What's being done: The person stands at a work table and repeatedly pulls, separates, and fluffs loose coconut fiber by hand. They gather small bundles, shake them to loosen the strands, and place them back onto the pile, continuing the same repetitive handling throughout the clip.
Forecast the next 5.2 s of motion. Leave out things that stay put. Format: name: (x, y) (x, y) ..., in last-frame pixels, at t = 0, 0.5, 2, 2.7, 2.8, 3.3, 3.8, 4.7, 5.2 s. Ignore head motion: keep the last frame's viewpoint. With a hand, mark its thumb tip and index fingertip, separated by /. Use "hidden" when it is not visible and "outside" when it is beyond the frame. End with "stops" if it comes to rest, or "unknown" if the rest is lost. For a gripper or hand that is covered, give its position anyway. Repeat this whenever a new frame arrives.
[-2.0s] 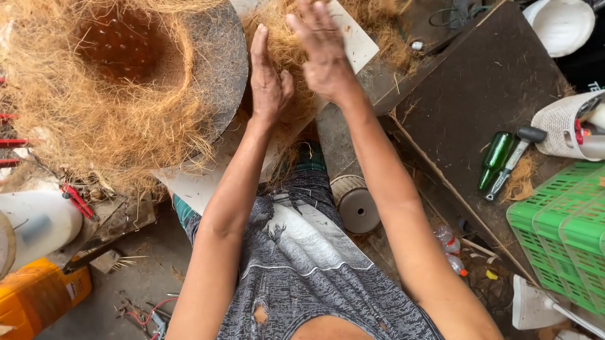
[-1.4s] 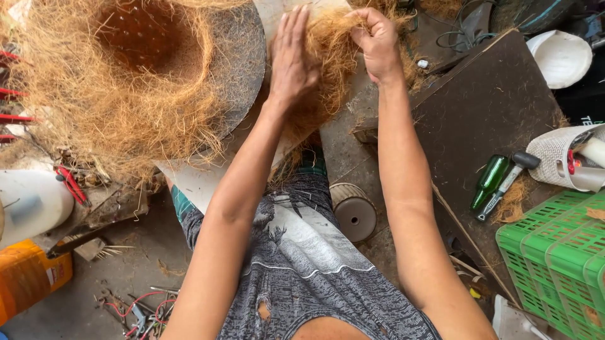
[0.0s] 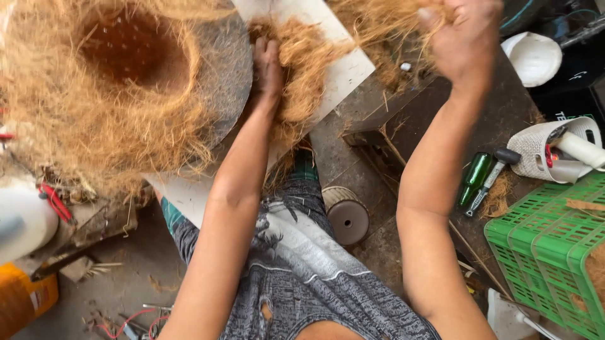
loose clump of coconut fiber: (301, 71) (308, 62) (280, 70) stops
thin tuft of coconut fiber: hidden (458, 21) (154, 105) (149, 138) (151, 138) (147, 128) (137, 133) (139, 122) (130, 117)
left hand: (278, 41)/(277, 46) (295, 49)/(289, 22) (154, 127)/(135, 122) (139, 122)/(142, 127) (133, 125)/(138, 128) (119, 122)/(109, 122) (123, 123)/(96, 116) (119, 120)/(84, 108) (147, 137)/(106, 113)

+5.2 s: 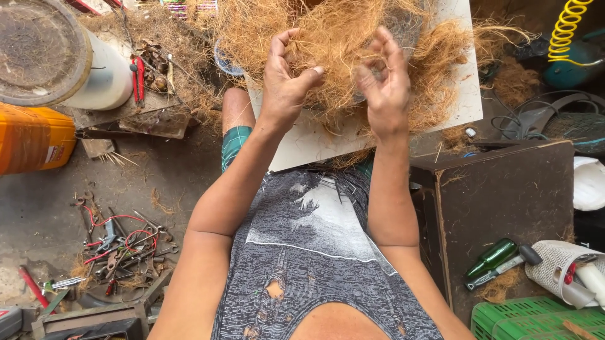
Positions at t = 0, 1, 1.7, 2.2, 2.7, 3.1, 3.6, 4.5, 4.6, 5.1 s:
thin tuft of coconut fiber: (336, 47) (332, 55) (338, 74) (337, 70) (332, 68) hidden hidden hidden hidden hidden
left hand: (321, 71)/(304, 33) (327, 81)/(297, 33) (336, 103)/(325, 53) (329, 108)/(312, 62) (337, 114)/(330, 79) (334, 124)/(338, 102) (317, 117)/(312, 95) (334, 80)/(327, 50) (356, 82)/(349, 43) (360, 86)/(347, 43)
right hand: (359, 62)/(381, 28) (350, 76)/(361, 56) (363, 68)/(374, 57) (368, 59)/(368, 43) (396, 68)/(408, 38) (374, 72)/(367, 71) (342, 79)/(341, 75) (404, 72)/(405, 64) (409, 66)/(409, 58) (382, 66)/(384, 48)

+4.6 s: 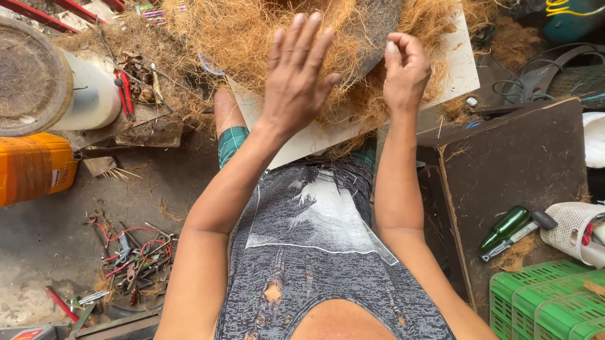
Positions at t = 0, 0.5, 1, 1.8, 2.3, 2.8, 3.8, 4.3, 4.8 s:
left hand: (340, 70)/(326, 31) (344, 73)/(325, 30) (340, 75)/(327, 33) (336, 77)/(325, 35) (328, 81)/(321, 42) (237, 61)/(230, 55) (246, 55)/(249, 64) (227, 51)/(228, 64) (282, 57)/(275, 28)
right hand: (392, 46)/(391, 37) (366, 49)/(364, 30) (365, 40)/(367, 37) (358, 44)/(360, 37) (425, 20)/(431, 25) (455, 54)/(456, 48) (257, 63)/(258, 60) (278, 54)/(279, 58) (321, 49)/(320, 52)

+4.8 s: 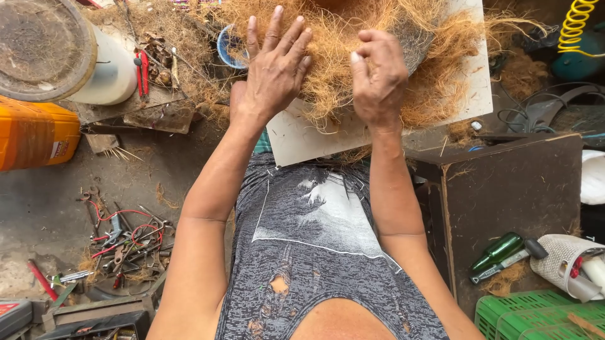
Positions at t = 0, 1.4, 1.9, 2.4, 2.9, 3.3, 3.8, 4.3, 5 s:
left hand: (314, 56)/(310, 27) (291, 40)/(295, 37) (300, 50)/(301, 50) (302, 52)/(302, 51) (295, 42)/(295, 45) (332, 68)/(322, 17) (319, 75)/(314, 29) (358, 122)/(373, 111) (409, 136)/(424, 111)
right hand: (356, 53)/(354, 56) (529, 53)/(527, 47) (351, 69)/(355, 58) (318, 56)/(323, 55) (341, 54)/(340, 63) (370, 54)/(378, 43) (393, 75)/(400, 68) (444, 102)/(468, 90) (430, 91)/(461, 74)

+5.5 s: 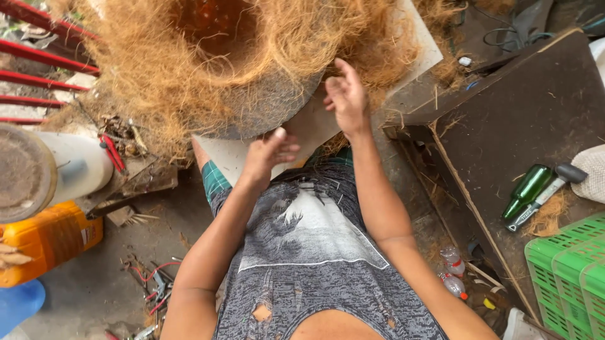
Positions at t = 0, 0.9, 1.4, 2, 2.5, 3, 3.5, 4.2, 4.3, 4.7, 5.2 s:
loose clump of coconut fiber: (373, 52) (373, 52) (302, 78) (322, 67) (339, 54) (318, 59) (318, 67) (326, 66) (336, 56) (342, 62) (327, 60)
left hand: (283, 131)/(292, 135) (178, 132)/(195, 125) (298, 128)/(293, 97) (289, 53)/(288, 36) (298, 50)/(287, 9) (320, 60)/(320, 63) (294, 79)/(285, 71) (341, 60)/(341, 38) (325, 46)/(345, 52) (311, 50)/(319, 60) (309, 68)/(276, 41)
right hand: (329, 78)/(339, 61) (354, 47)/(366, 30) (327, 68)/(316, 46) (361, 20)/(363, 2) unknown

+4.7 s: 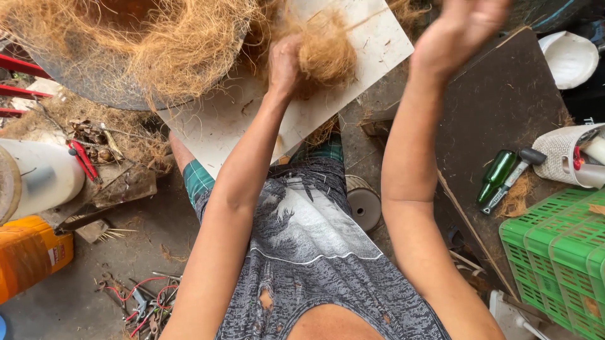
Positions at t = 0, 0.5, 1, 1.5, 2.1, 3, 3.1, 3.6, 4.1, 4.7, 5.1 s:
loose clump of coconut fiber: (323, 52) (311, 49) (296, 59) (297, 57) (288, 50) (306, 59) (308, 56) (313, 50) (307, 53) (306, 57) (303, 58)
left hand: (292, 44)/(300, 55) (292, 59)/(257, 36) (283, 62)/(269, 70) (299, 67)/(276, 52) (295, 74)/(298, 74) (283, 75)/(282, 77) (286, 70)/(284, 66) (303, 67)/(306, 60) (288, 73)/(291, 73) (289, 77)/(277, 62) (292, 79)/(280, 57)

